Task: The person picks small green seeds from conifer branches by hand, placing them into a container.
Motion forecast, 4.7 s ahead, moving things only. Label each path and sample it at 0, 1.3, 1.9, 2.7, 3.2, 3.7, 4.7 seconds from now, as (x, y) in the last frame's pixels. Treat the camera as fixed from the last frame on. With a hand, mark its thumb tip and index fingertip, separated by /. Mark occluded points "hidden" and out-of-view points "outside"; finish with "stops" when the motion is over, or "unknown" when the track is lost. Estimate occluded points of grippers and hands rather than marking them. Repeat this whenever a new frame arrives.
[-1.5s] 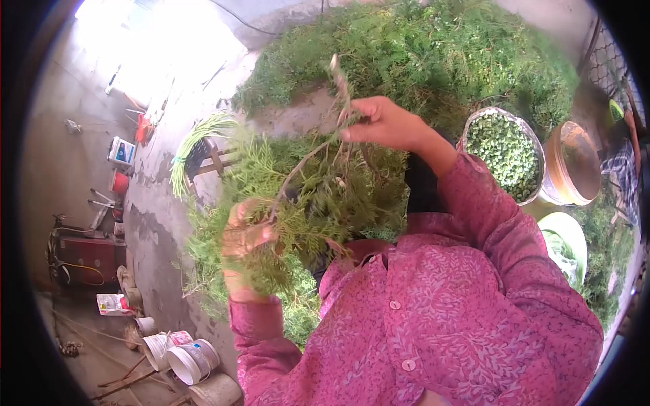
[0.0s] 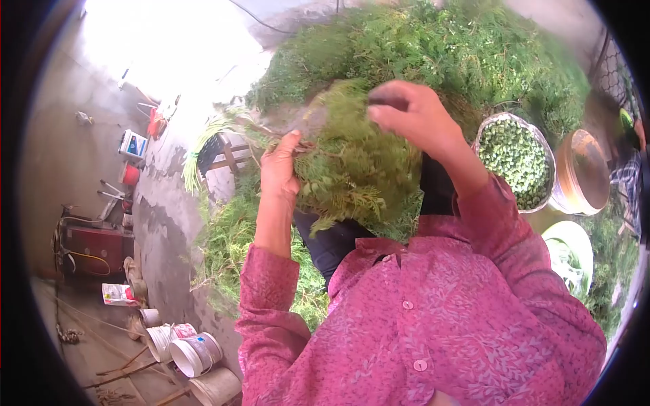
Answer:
leafy conifer branch with green seeds: (340, 162) (308, 161) (314, 164) (319, 167) (321, 165) (317, 168) (287, 152)
left hand: (298, 134)/(298, 132) (292, 159)/(294, 160) (286, 164)/(293, 164) (290, 161)/(298, 162) (286, 163)/(291, 165) (291, 165)/(300, 164) (224, 183)/(228, 180)
right hand: (371, 117)/(369, 100) (322, 192)/(329, 173) (326, 234)/(339, 234) (336, 204)/(346, 205) (343, 232)/(349, 246) (325, 200)/(327, 186) (474, 130)/(466, 126)

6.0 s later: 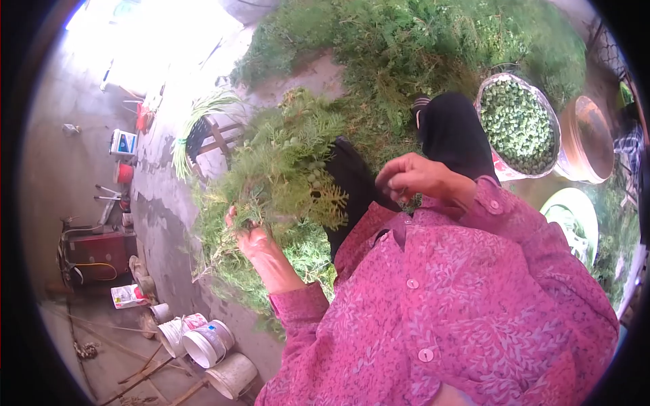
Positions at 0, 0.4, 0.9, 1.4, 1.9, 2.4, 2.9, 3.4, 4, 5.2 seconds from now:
leafy conifer branch with green seeds: (282, 173) (292, 173) (294, 169) (297, 168) (302, 169) (277, 177) (285, 179) (285, 179) (287, 175) (296, 175)
left hand: (250, 233)/(232, 204) (255, 239)/(241, 202) (238, 207)/(242, 198) (239, 200)/(249, 190) (241, 203)/(249, 195) (239, 220)/(235, 210) (234, 205)/(237, 203) (236, 204)/(241, 200) (239, 201)/(241, 199) (245, 208)/(248, 200)
right hand: (388, 187)/(380, 189) (343, 171)/(340, 178) (335, 172)/(335, 179) (336, 179)/(334, 181) (360, 167)/(363, 171) (494, 87)/(492, 79) (398, 148)/(397, 129) (345, 202)/(339, 176) (354, 220)/(365, 210) (420, 150)/(417, 145)

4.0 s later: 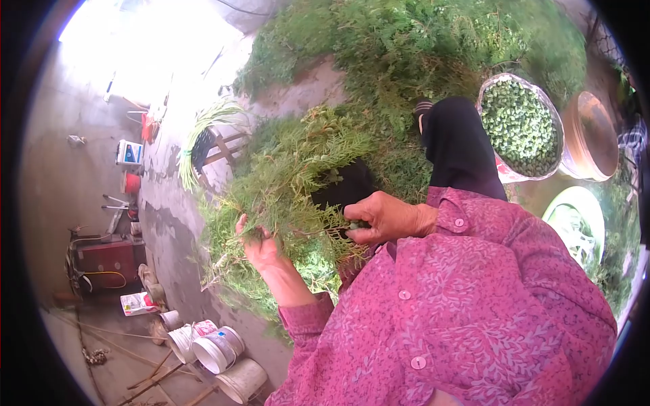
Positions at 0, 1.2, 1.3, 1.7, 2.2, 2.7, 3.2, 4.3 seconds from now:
leafy conifer branch with green seeds: (289, 188) (298, 188) (296, 189) (295, 190) (297, 189) (288, 193) (296, 191) (254, 186)
left hand: (244, 215)/(245, 212) (249, 221)/(252, 214) (250, 223)/(252, 213) (249, 231)/(255, 216) (265, 233)/(253, 214) (264, 244)/(257, 236) (266, 255)/(256, 228) (209, 248)/(211, 238)
right hand: (354, 233)/(365, 222) (419, 161)/(416, 155) (378, 183)/(375, 172) (341, 182)/(345, 174) (346, 181)/(348, 180) (360, 188)/(357, 182) (339, 192)/(337, 183) (524, 116)/(529, 98)

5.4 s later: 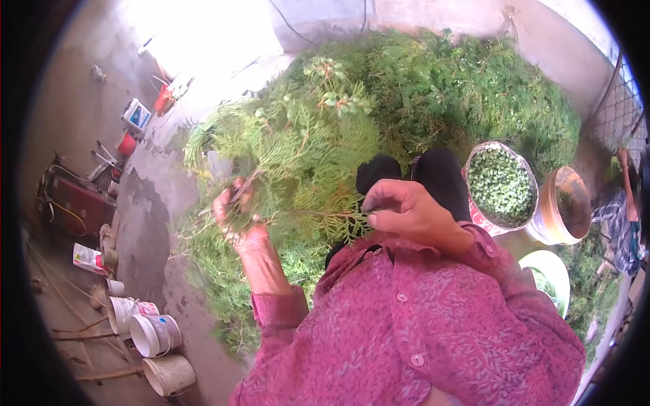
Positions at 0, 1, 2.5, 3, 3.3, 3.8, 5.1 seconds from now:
leafy conifer branch with green seeds: (295, 157) (270, 99) (384, 138) (389, 138) (390, 139) (382, 145) (374, 143)
left hand: (222, 188)/(232, 181) (187, 154)/(203, 142) (325, 128)/(320, 125) (333, 130)/(330, 124) (332, 130)/(328, 122) (325, 133)/(321, 127) (320, 140)/(316, 134)
right hand: (373, 217)/(369, 212) (485, 151)/(484, 143) (447, 198)/(454, 199) (423, 172)/(425, 165) (415, 174)/(421, 168) (410, 181)/(417, 172) (388, 163)/(395, 150)

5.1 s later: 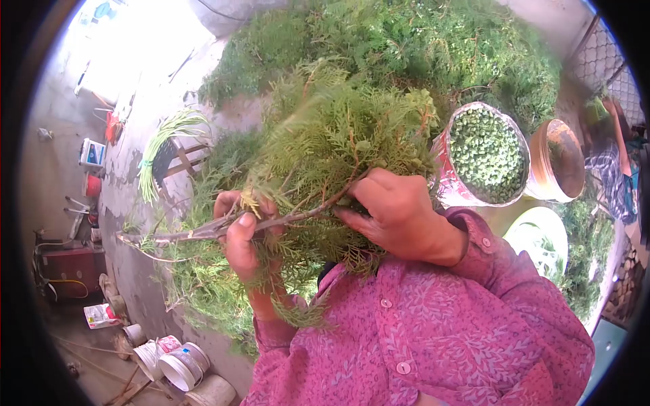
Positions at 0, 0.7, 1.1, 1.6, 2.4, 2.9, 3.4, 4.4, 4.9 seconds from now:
leafy conifer branch with green seeds: (325, 188) (336, 187) (335, 193) (333, 192) (330, 196) (312, 191) (291, 196) (313, 198) (319, 201)
left hand: (249, 215)/(243, 199) (252, 209)/(249, 197) (253, 217)/(248, 204) (250, 216)/(247, 204) (248, 216)/(244, 199) (250, 220)/(248, 199) (263, 214)/(242, 199) (270, 214)/(245, 201) (269, 213)/(244, 198)
right hand: (350, 213)/(356, 197) (497, 139)/(500, 126) (388, 182)/(397, 165) (440, 144)/(423, 125) (427, 114)/(410, 120) (326, 221)/(310, 177) (269, 244)/(228, 180) (354, 153)/(388, 140) (363, 184)/(383, 177)

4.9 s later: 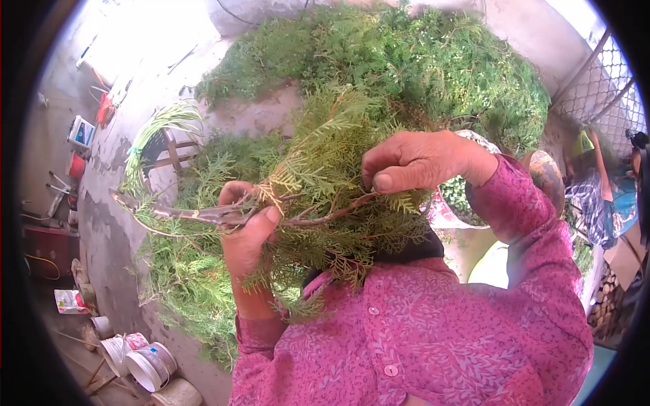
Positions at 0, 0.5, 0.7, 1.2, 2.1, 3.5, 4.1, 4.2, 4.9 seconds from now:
leafy conifer branch with green seeds: (325, 201) (334, 197) (336, 196) (326, 197) (331, 194) (330, 193) (289, 184) (281, 189) (307, 183)
left hand: (276, 207)/(251, 190) (283, 201)/(254, 190) (282, 200)/(254, 190) (253, 205)/(236, 193) (246, 210)/(241, 200) (252, 204)/(240, 188) (248, 205)/(237, 194) (247, 204)/(235, 194) (254, 212)/(239, 191)
right hand: (376, 185)/(386, 185) (383, 191)/(383, 188) (386, 189)/(382, 190) (485, 126)/(489, 125) (487, 178)/(486, 173) (474, 97)/(483, 84) (267, 225)/(254, 189) (266, 222)/(257, 184) (272, 224)/(265, 208)

